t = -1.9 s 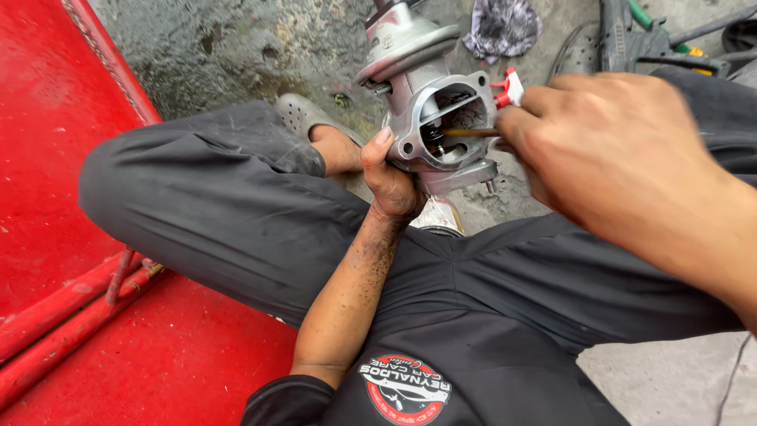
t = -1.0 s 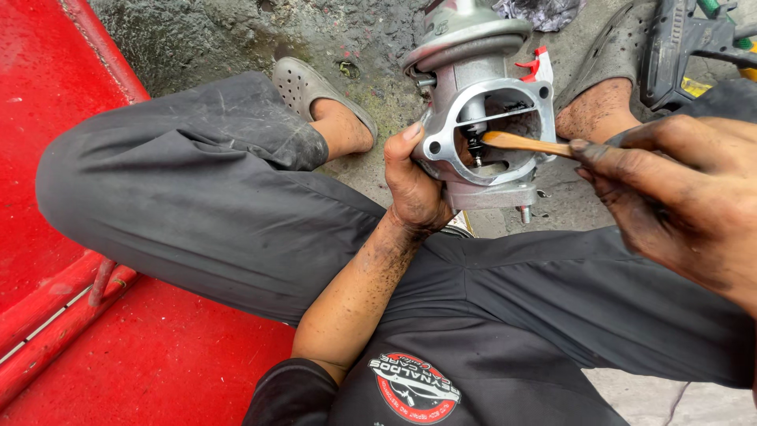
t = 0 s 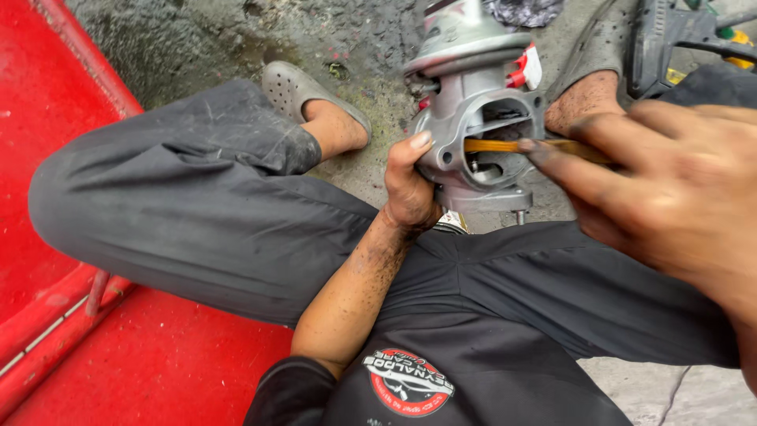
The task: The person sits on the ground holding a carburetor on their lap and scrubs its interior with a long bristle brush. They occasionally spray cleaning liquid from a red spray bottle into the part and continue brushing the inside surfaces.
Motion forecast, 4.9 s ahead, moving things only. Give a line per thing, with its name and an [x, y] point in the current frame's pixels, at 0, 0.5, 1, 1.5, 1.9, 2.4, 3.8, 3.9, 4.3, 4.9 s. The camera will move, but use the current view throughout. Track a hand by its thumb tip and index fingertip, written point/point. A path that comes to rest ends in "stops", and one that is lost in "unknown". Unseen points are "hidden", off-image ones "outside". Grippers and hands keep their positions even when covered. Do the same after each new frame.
silver metal carburetor: [475, 104] [478, 108] [477, 105] [475, 105] [473, 112] [468, 103] [457, 101] [459, 106] [444, 99] [463, 123]
yellow-handled bristle brush: [515, 146] [534, 150] [518, 149] [508, 148] [537, 144] [499, 147] [512, 153] [520, 143] [489, 148] [518, 143]
left hand: [419, 132]/[465, 123] [424, 139]/[473, 124] [422, 140]/[471, 121] [421, 145]/[472, 127] [417, 140]/[468, 124] [412, 145]/[461, 132] [404, 132]/[456, 112] [399, 132]/[453, 110] [385, 126]/[445, 111] [404, 146]/[454, 124]
right hand: [575, 188]/[537, 150] [586, 191]/[542, 146] [593, 188]/[551, 150] [585, 178]/[548, 147] [589, 186]/[537, 139] [591, 194]/[549, 153] [594, 178]/[561, 153] [595, 174]/[563, 148] [585, 164]/[544, 141] [601, 173]/[557, 147]

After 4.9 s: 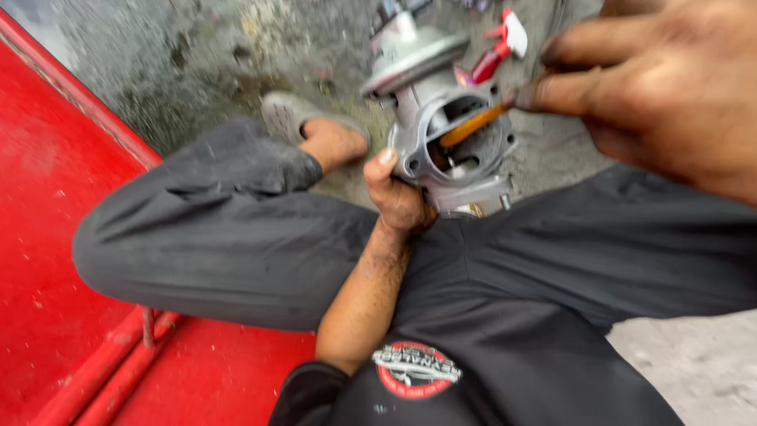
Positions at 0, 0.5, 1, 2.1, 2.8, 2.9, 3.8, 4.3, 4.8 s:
silver metal carburetor: [438, 109] [412, 103] [413, 101] [407, 112] [415, 125] [418, 127] [416, 124] [422, 130] [425, 124]
yellow-handled bristle brush: [485, 117] [466, 107] [467, 119] [466, 150] [472, 154] [470, 154] [502, 137] [514, 116] [519, 151]
left hand: [384, 146]/[431, 112] [372, 153]/[415, 96] [385, 169]/[417, 110] [385, 192]/[396, 108] [385, 198]/[397, 111] [391, 203]/[406, 115] [391, 197]/[411, 113] [389, 196]/[419, 126] [386, 196]/[423, 143]
right hand: [577, 128]/[525, 112] [533, 108]/[493, 96] [552, 129]/[526, 118] [562, 152]/[520, 123] [546, 145]/[505, 123] [545, 147]/[505, 123] [588, 175]/[533, 137] [562, 148]/[520, 114] [585, 163]/[569, 151]

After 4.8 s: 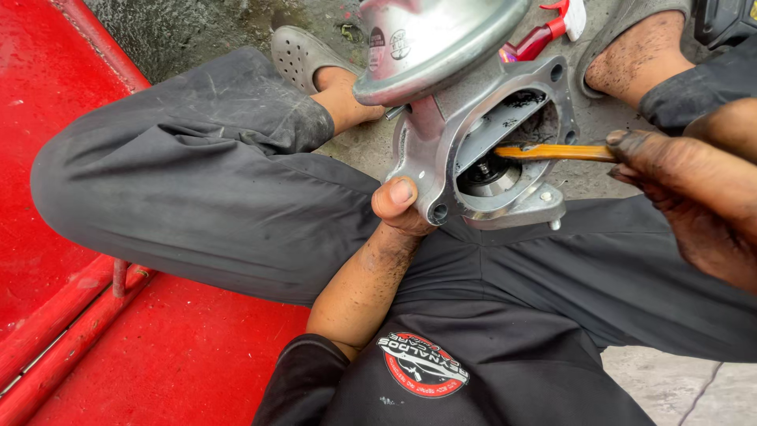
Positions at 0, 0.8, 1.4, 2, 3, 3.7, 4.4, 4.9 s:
silver metal carburetor: [470, 101] [486, 94] [476, 81] [501, 96] [543, 108] [543, 109] [532, 107] [532, 103]
yellow-handled bristle brush: [568, 153] [569, 146] [637, 132] [541, 160] [567, 185] [560, 198] [561, 193] [571, 213]
left hand: [411, 176]/[459, 121] [416, 166]/[469, 131] [398, 136]/[453, 54] [424, 147]/[483, 125] [457, 158]/[522, 132] [457, 155]/[521, 134] [456, 155]/[521, 139] [454, 160]/[515, 140]
right hand: [642, 181]/[625, 165] [622, 160]/[618, 132] [653, 179]/[638, 146] [621, 197]/[595, 158] outside/[750, 300] [743, 297]/[706, 326] [739, 336]/[692, 335] [730, 357]/[686, 349]

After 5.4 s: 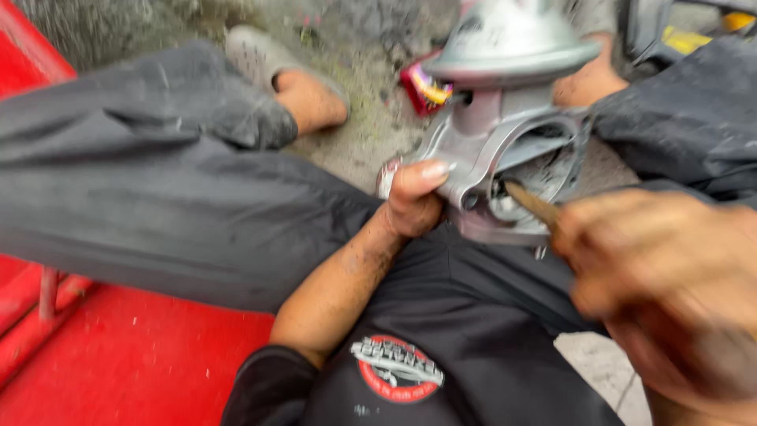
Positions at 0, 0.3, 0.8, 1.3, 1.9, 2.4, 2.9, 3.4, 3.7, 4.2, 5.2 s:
silver metal carburetor: [503, 121] [495, 110] [500, 117] [471, 88] [447, 84] [429, 81] [412, 76] [426, 79] [434, 79] [443, 85] [454, 94]
yellow-handled bristle brush: [538, 207] [528, 193] [536, 207] [635, 107] [537, 132] [610, 75] [521, 117] [460, 146] [461, 151] [537, 140] [511, 147]
left hand: [434, 172]/[482, 166] [428, 165]/[479, 157] [427, 165]/[483, 145] [395, 141]/[454, 121] [378, 140]/[433, 104] [385, 124]/[435, 72] [335, 125]/[399, 102] [356, 138]/[413, 106] [360, 138]/[414, 111] [367, 141]/[422, 116] [377, 148]/[430, 119]
right hand: [654, 331]/[631, 317] [691, 333]/[637, 317] [673, 327]/[625, 324] [644, 122]/[651, 113] [618, 164]/[559, 120] [533, 139]/[545, 100] [565, 145]/[565, 124] [530, 184]/[503, 134] [542, 204]/[509, 144] [606, 166]/[575, 133] [581, 181]/[533, 142]

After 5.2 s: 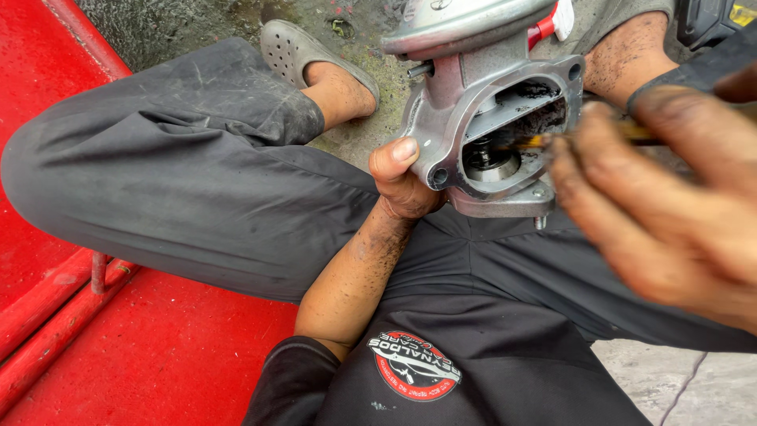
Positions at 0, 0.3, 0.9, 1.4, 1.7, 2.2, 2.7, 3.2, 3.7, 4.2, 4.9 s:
silver metal carburetor: [485, 85] [479, 71] [483, 56] [470, 44] [465, 41] [464, 45] [469, 48] [460, 51] [469, 59] [472, 47] [471, 60]
yellow-handled bristle brush: [542, 141] [522, 125] [541, 121] [574, 100] [599, 104] [582, 106] [741, 79] [592, 102] [530, 128] [524, 129] [530, 137]
left hand: [402, 142]/[459, 112] [403, 135]/[460, 105] [402, 114]/[463, 82] [399, 104]/[461, 69] [392, 102]/[457, 53] [391, 102]/[460, 49] [402, 103]/[462, 71] [390, 103]/[456, 48] [393, 109]/[450, 81] [409, 111]/[462, 84] [405, 123]/[454, 88]
right hand: [622, 180]/[566, 136] [585, 174]/[540, 120] [631, 182]/[575, 130] [576, 121]/[559, 95] [593, 118]/[580, 101] [590, 135]/[584, 104] [607, 150]/[619, 127] [682, 141]/[641, 96] [609, 151]/[571, 116] [586, 152]/[551, 101] [593, 167]/[553, 109]

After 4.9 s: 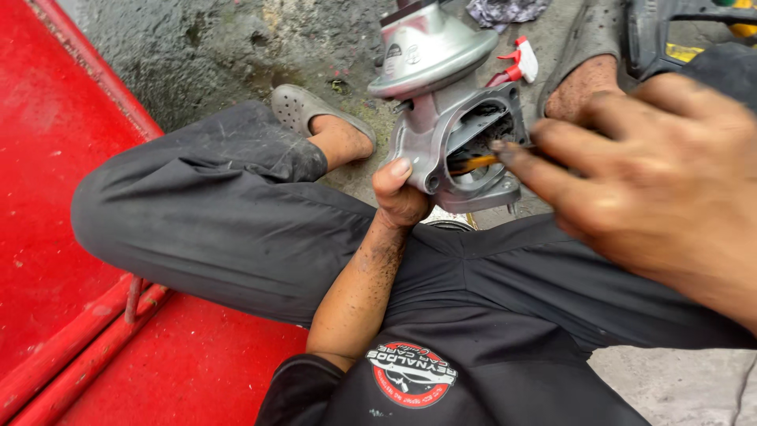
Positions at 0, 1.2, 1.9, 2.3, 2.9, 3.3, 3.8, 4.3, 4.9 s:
silver metal carburetor: [447, 106] [432, 105] [439, 107] [458, 116] [443, 108] [411, 115] [411, 112] [418, 105] [430, 96]
yellow-handled bristle brush: [485, 161] [498, 133] [482, 156] [502, 163] [512, 153] [479, 154] [465, 151] [508, 144] [462, 161]
left hand: [396, 161]/[436, 130] [376, 158]/[410, 83] [382, 164]/[417, 90] [398, 172]/[448, 135] [404, 179]/[427, 106] [386, 190]/[394, 106] [381, 181]/[403, 104] [380, 166]/[398, 88] [386, 155]/[429, 123]
right hand: [537, 181]/[499, 138] [555, 156]/[509, 123] [565, 172]/[518, 143] [589, 166]/[533, 146] [565, 188]/[546, 147] [537, 196]/[538, 177] [524, 187]/[522, 162] [571, 200]/[565, 164] [537, 180]/[524, 157]

